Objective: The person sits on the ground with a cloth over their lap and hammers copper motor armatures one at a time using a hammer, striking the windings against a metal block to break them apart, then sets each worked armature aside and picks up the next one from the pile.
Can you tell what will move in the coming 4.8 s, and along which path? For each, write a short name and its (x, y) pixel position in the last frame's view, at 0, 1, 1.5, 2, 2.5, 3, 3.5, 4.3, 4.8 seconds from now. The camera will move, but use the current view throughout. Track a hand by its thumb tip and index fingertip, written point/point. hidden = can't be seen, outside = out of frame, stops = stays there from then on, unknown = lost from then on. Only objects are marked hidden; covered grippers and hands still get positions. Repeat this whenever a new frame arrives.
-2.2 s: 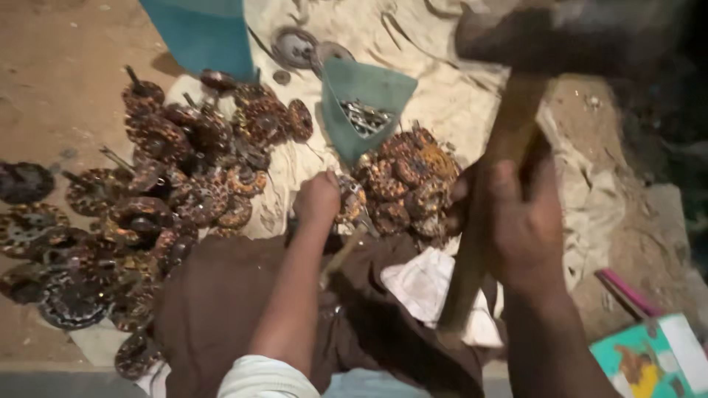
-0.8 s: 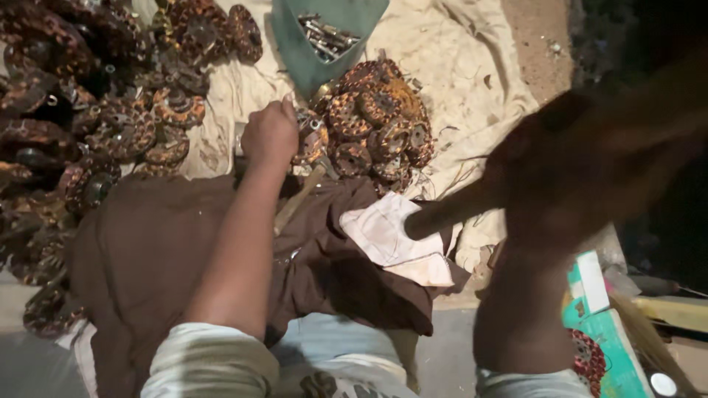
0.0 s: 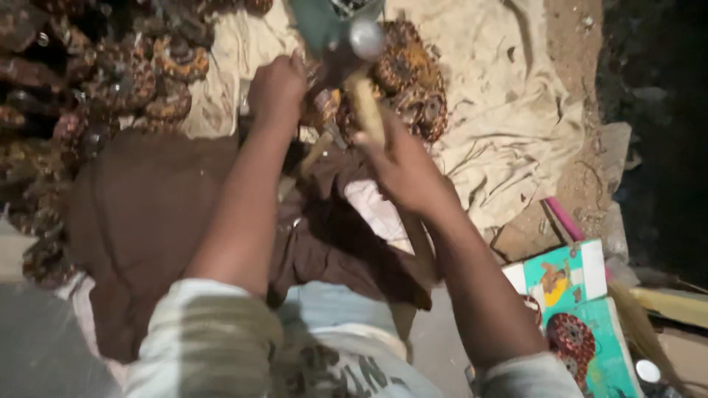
large wooden-handled hammer: (374, 127) (599, 196) (411, 253) stops
copper-wound motor armature: (321, 102) (323, 98) (326, 107) (189, 86) (196, 195) (182, 186) (155, 174) (200, 135) (287, 89)
short steel pipe: hidden hidden hidden (244, 73) (249, 212) (231, 196) (193, 194) (251, 122) (276, 126)
steel motor shaft: hidden hidden hidden (142, 100) hidden hidden hidden (154, 152) (291, 71)
left hand: (298, 50)/(292, 70) (309, 54)/(300, 73) (341, 79)/(306, 72) (180, 67)/(214, 57) (235, 141)/(235, 159) (230, 124)/(204, 162) (193, 138)/(194, 160) (171, 107)/(206, 97) (276, 62)/(253, 67)
right hand: (366, 137)/(383, 95) (670, 144)/outside (407, 238)/(400, 226) (402, 243)/(398, 239) (411, 241)/(403, 233) (411, 244)/(402, 236) (412, 244)/(400, 232) stops

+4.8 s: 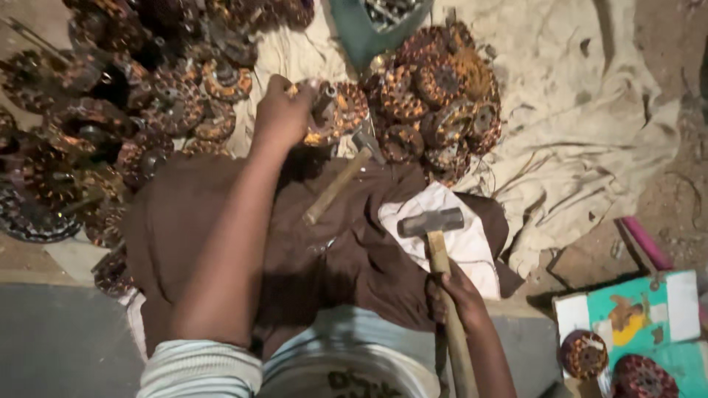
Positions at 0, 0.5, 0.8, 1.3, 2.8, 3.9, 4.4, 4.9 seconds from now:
large wooden-handled hammer: (445, 285) (442, 282) (443, 283) (441, 287) (438, 131) (404, 140) (567, 147) (614, 193)
copper-wound motor armature: (321, 113) (317, 106) (313, 97) (318, 105) (338, 102) (344, 104) (342, 105) (348, 106)
steel motor shaft: (325, 95) (315, 88) (308, 80) (318, 88) hidden hidden (352, 84) (359, 85)
left hand: (310, 88)/(289, 92) (296, 78)/(296, 92) (289, 71)/(291, 83) (304, 59)/(295, 82) (317, 62)/(320, 85) stops
right hand: (444, 277)/(434, 257) (441, 274)/(432, 256) (441, 273)/(431, 255) (434, 273)/(428, 254) (411, 122)/(436, 96) (389, 158)/(398, 116) (532, 86)/(517, 75) outside/(702, 53)

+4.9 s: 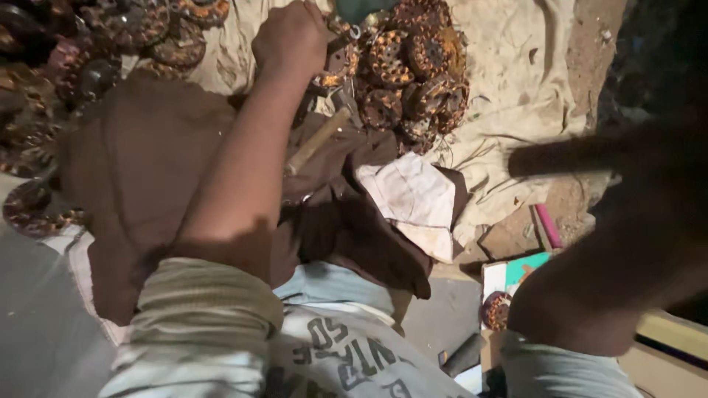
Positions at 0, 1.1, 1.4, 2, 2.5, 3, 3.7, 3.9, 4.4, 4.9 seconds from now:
large wooden-handled hammer: (631, 149) (641, 154) (445, 117) (449, 111) (408, 117) (550, 124) (387, 123) (406, 128) (395, 151) (366, 197)
copper-wound motor armature: (335, 57) (338, 55) (341, 62) (339, 57) (338, 56) (340, 57) (332, 41) (332, 51) (321, 58) (301, 131)
steel motor shaft: (350, 36) (353, 36) hidden hidden hidden hidden hidden (332, 47) (319, 55) (299, 134)
left hand: (309, 4)/(304, 23) (313, 5)/(307, 26) (327, 32)/(314, 30) (323, 20)/(310, 30) (314, 10)/(303, 24) (312, 11)/(307, 28) (314, 6)/(306, 26) (314, 8)/(300, 25) (304, 9)/(289, 38) (273, 111)/(279, 121)
right hand: outside (704, 156)/(671, 107) (451, 159)/(450, 129) (470, 130)/(451, 130) (412, 129)/(410, 104) (499, 110)/(528, 80) (396, 137)/(395, 108) (410, 144)/(410, 112) (398, 161)/(413, 130) (361, 194)/(379, 173)

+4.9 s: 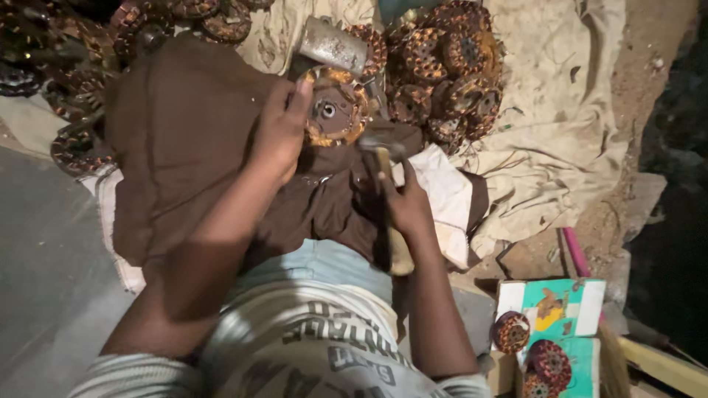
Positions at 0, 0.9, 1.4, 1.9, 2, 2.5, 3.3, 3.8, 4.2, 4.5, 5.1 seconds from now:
large wooden-handled hammer: (387, 190) (364, 204) (364, 204) (364, 204) (364, 204) (364, 204) (368, 211) (409, 209) (355, 138) (368, 127) (358, 109)
copper-wound motor armature: (331, 107) (338, 166) (345, 169) (351, 175) (350, 173) (315, 170) (290, 51) (304, 50) stops
steel motor shaft: (329, 111) (337, 171) (344, 177) (354, 176) (356, 176) (330, 168) (310, 46) (316, 49) (291, 46) (284, 43) (280, 44)
left hand: (306, 83)/(311, 96) (330, 167)/(327, 155) (331, 176)/(332, 158) (280, 129)/(329, 140) (280, 123)/(330, 139) (280, 161)/(325, 135) (287, 11)/(280, 27) (298, 2)/(289, 13) outside/(253, 21) outside/(256, 29) outside/(257, 24)
right hand: (382, 185)/(403, 167) (343, 179)/(344, 159) (345, 176)/(352, 157) (383, 173)/(363, 157) (379, 169)/(354, 154) (349, 159)/(348, 138) (344, 169)/(376, 142) (393, 171)/(398, 154) (343, 97)/(380, 71) (349, 91)/(384, 59) (340, 80)/(366, 49)

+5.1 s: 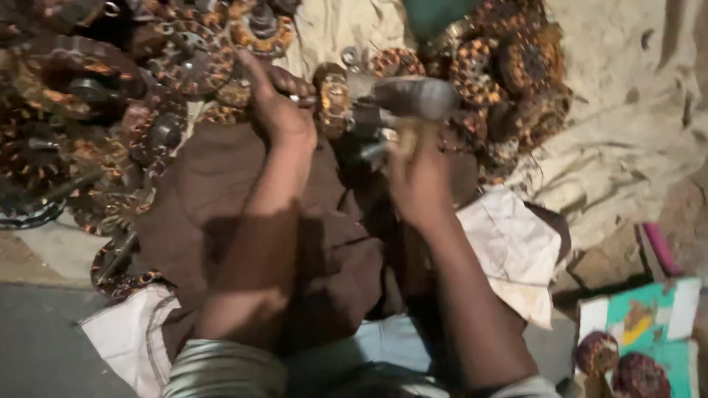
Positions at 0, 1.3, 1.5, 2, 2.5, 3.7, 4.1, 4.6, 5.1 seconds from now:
large wooden-handled hammer: (412, 160) (458, 294) (501, 299) (464, 257) hidden (390, 233) stops
copper-wound motor armature: (332, 99) (393, 238) (383, 236) (371, 221) (412, 225) (418, 61) stops
steel motor shaft: (310, 101) hidden hidden (320, 172) (332, 177) (299, 141) (398, 168) (372, 191) (380, 161)
left hand: (244, 57)/(279, 82) (338, 168)/(399, 160) (327, 161)/(395, 150) (374, 154)/(363, 141) (390, 172)/(386, 137) (291, 100)/(288, 97) (393, 159)/(406, 141) (364, 148)/(356, 137) (385, 160)/(379, 147)
right hand: (392, 143)/(422, 102) (452, 289)/(459, 240) (510, 309)/(521, 271) (460, 236)/(485, 202) (395, 222)/(428, 186) (334, 158)/(332, 148) (401, 190)/(406, 180) (418, 189)/(450, 160) (390, 176)/(393, 165)

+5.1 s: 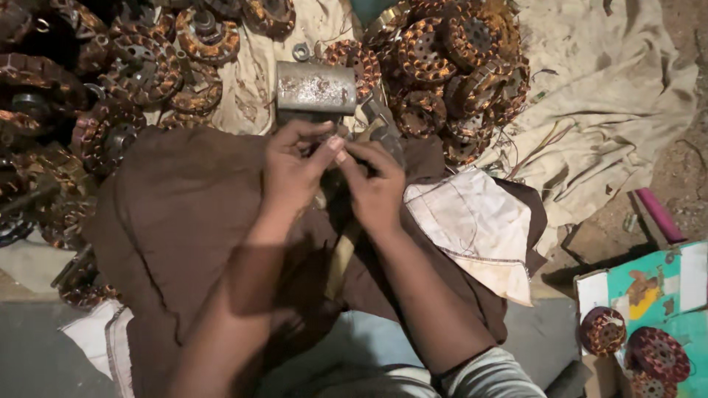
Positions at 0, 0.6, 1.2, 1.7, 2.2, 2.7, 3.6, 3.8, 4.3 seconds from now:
copper-wound motor armature: (268, 14) (268, 14) (268, 14) (268, 14) (268, 14) (268, 14) outside outside (350, 187)
steel motor shaft: (330, 144) (314, 136) (259, 119) hidden hidden hidden hidden hidden hidden
left hand: (335, 142)/(329, 130) (327, 144)/(318, 111) (230, 102)/(241, 100) (252, 106)/(299, 86) (216, 119)/(308, 77) (210, 134)/(306, 80) (253, 110)/(270, 90) (251, 104)/(267, 91) (321, 150)/(373, 133)
right hand: (340, 156)/(343, 146) (338, 165)/(346, 135) (354, 133)/(361, 132) (327, 165)/(334, 165) (344, 168)/(344, 160) (379, 142)/(382, 144) (280, 54)/outside (310, 25)/outside (390, 188)/(394, 163)

